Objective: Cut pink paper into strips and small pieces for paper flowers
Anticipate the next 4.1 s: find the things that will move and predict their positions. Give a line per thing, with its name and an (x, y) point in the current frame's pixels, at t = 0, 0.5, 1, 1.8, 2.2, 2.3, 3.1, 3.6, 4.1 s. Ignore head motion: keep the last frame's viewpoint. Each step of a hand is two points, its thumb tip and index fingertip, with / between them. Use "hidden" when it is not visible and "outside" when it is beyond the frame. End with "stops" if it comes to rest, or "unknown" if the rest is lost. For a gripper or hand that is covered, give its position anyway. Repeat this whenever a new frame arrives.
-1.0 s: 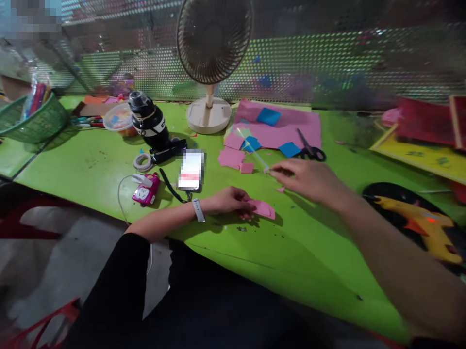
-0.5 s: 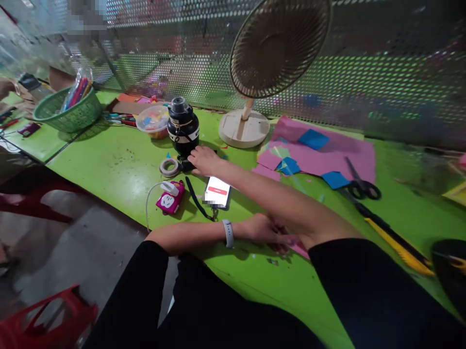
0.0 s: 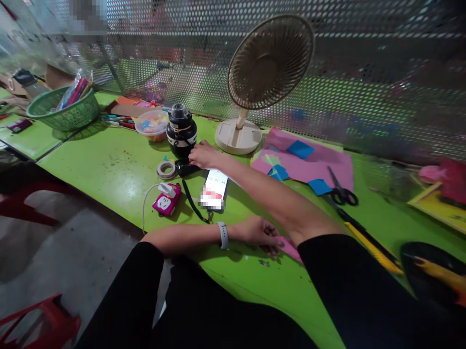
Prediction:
black stapler: (192, 167) (190, 168) (191, 162) (329, 193) (326, 249) (314, 246) (311, 249) (314, 251) (309, 251)
folded pink paper flower: (289, 248) (289, 249) (290, 248) (290, 241) (284, 218) (283, 219) (281, 237) stops
left hand: (294, 252)/(281, 249) (296, 251)/(282, 249) (294, 253)/(280, 249) (284, 240)/(277, 238) (277, 217)/(274, 219) (278, 219)/(275, 220) (286, 238)/(278, 236) (285, 239)/(277, 233) (289, 241)/(280, 231)
right hand: (191, 166)/(192, 163) (190, 174)/(189, 167) (190, 170)/(190, 164) (321, 178)/(306, 178) (310, 250)/(320, 251) (297, 247)/(307, 250) (292, 248)/(299, 245) (304, 209)/(290, 204) (269, 200)/(271, 186)

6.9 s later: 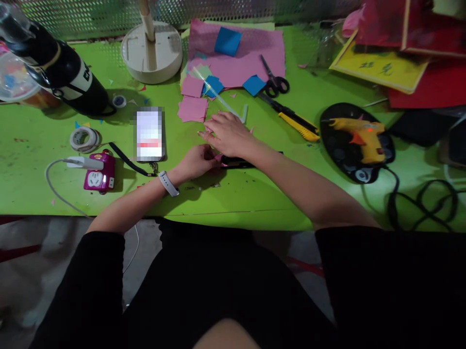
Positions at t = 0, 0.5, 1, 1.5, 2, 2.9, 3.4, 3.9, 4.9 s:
black stapler: hidden (245, 160) (245, 164) (249, 171) (242, 160) (247, 123) (256, 121) stops
folded pink paper flower: hidden hidden hidden hidden (215, 160) (212, 159) (216, 151) (217, 154) (217, 156)

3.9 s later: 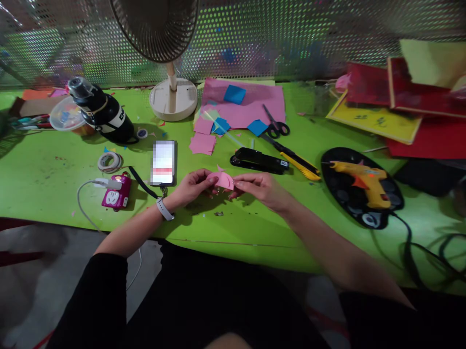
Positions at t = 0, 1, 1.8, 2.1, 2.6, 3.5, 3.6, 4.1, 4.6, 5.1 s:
folded pink paper flower: (225, 180) (225, 183) (225, 190) (222, 194) (220, 198) (226, 182) stops
left hand: (219, 178)/(216, 182) (220, 180)/(218, 183) (225, 197)/(224, 193) (226, 205)/(222, 198) (227, 203)/(216, 202) (216, 185)/(223, 178) (217, 185)/(224, 179) (218, 186)/(217, 178) (217, 184)/(217, 182) (217, 184)/(216, 178)
right hand: (231, 186)/(224, 185) (230, 187)/(224, 185) (224, 195)/(217, 189) (221, 198)/(216, 197) (227, 193)/(219, 192) (226, 188)/(227, 186) (226, 187)/(227, 187) (226, 187)/(224, 181) (229, 187)/(227, 183) (229, 186)/(228, 179)

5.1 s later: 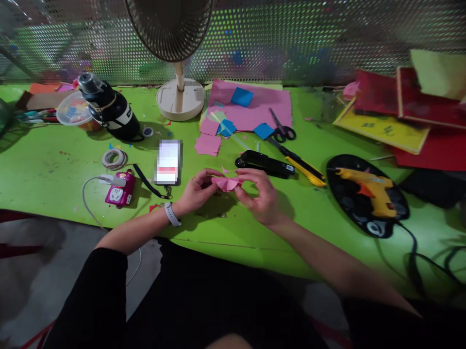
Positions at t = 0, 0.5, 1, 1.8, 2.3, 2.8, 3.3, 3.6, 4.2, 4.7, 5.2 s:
left hand: (223, 184)/(221, 179) (223, 186)/(220, 177) (220, 183)/(220, 174) (215, 177)/(222, 167) (217, 179)/(223, 172) (216, 180)/(222, 175) (218, 185)/(224, 180) (219, 185)/(223, 181) (218, 186)/(225, 181) (215, 187)/(222, 181) (213, 186)/(220, 185)
right hand: (234, 188)/(233, 180) (231, 192)/(224, 183) (240, 182)/(233, 172) (234, 185)/(230, 186) (233, 187)/(229, 188) (233, 187)/(230, 188) (245, 178)/(232, 181) (244, 180)/(232, 181) (233, 191)/(223, 184) stops

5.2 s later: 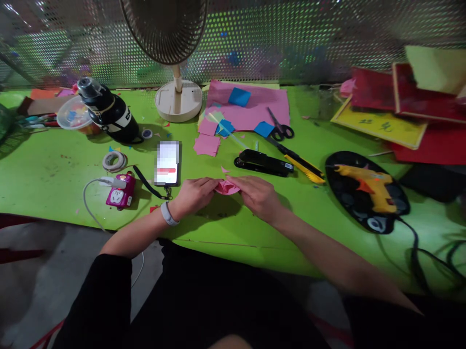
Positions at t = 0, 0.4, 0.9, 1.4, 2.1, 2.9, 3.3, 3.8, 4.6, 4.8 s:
black stapler: (264, 163) (264, 163) (264, 163) (264, 163) (264, 163) (264, 163) (264, 163) (261, 158) (305, 112) (300, 111)
folded pink paper flower: (227, 187) (227, 187) (225, 187) (224, 179) (227, 181) (229, 182) (227, 178) (223, 177) (217, 178) (217, 177)
left hand: (213, 186)/(219, 185) (214, 187)/(220, 184) (217, 188)/(216, 190) (215, 209)/(227, 178) (215, 190)/(228, 174) (216, 187)/(229, 178) (217, 184)/(223, 174) (215, 179)/(216, 180) (214, 178)/(206, 186) (213, 179)/(207, 183)
right hand: (232, 188)/(222, 181) (229, 189)/(223, 185) (225, 190)/(219, 189) (225, 200)/(218, 173) (229, 190)/(221, 174) (231, 185)/(227, 179) (236, 184)/(230, 172) (258, 163)/(254, 152) (288, 117)/(298, 106) (273, 122)/(270, 113)

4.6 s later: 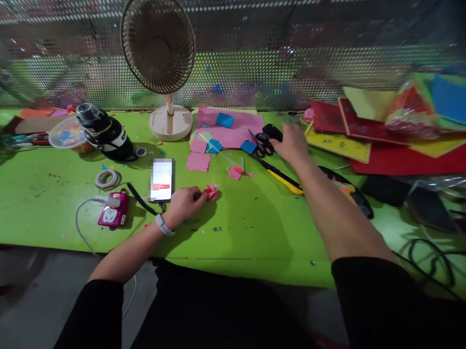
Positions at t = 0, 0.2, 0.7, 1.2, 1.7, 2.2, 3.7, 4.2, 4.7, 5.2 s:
folded pink paper flower: (211, 193) (211, 192) (211, 192) (212, 193) (213, 191) (213, 191) (210, 184) (206, 178) stops
small pink paper square: (236, 173) (236, 173) (236, 173) (235, 175) (236, 174) (236, 173) (231, 167) (230, 170) (234, 168) (210, 192)
left hand: (208, 194)/(200, 201) (207, 194)/(202, 198) (209, 192)/(202, 195) (211, 197)/(207, 204) (218, 210)/(210, 215) (217, 209)/(209, 214) (199, 186)/(203, 184) (193, 183)/(197, 180) (200, 187)/(203, 181) (215, 201)/(215, 191)
right hand: (268, 138)/(275, 129) (256, 143)/(253, 135) (240, 179)/(232, 174) (243, 184)/(233, 178) (241, 188)/(231, 182) (245, 177)/(240, 168) (241, 170)/(234, 166) (241, 170)/(234, 167) (244, 168)/(237, 165) (225, 194)/(213, 191)

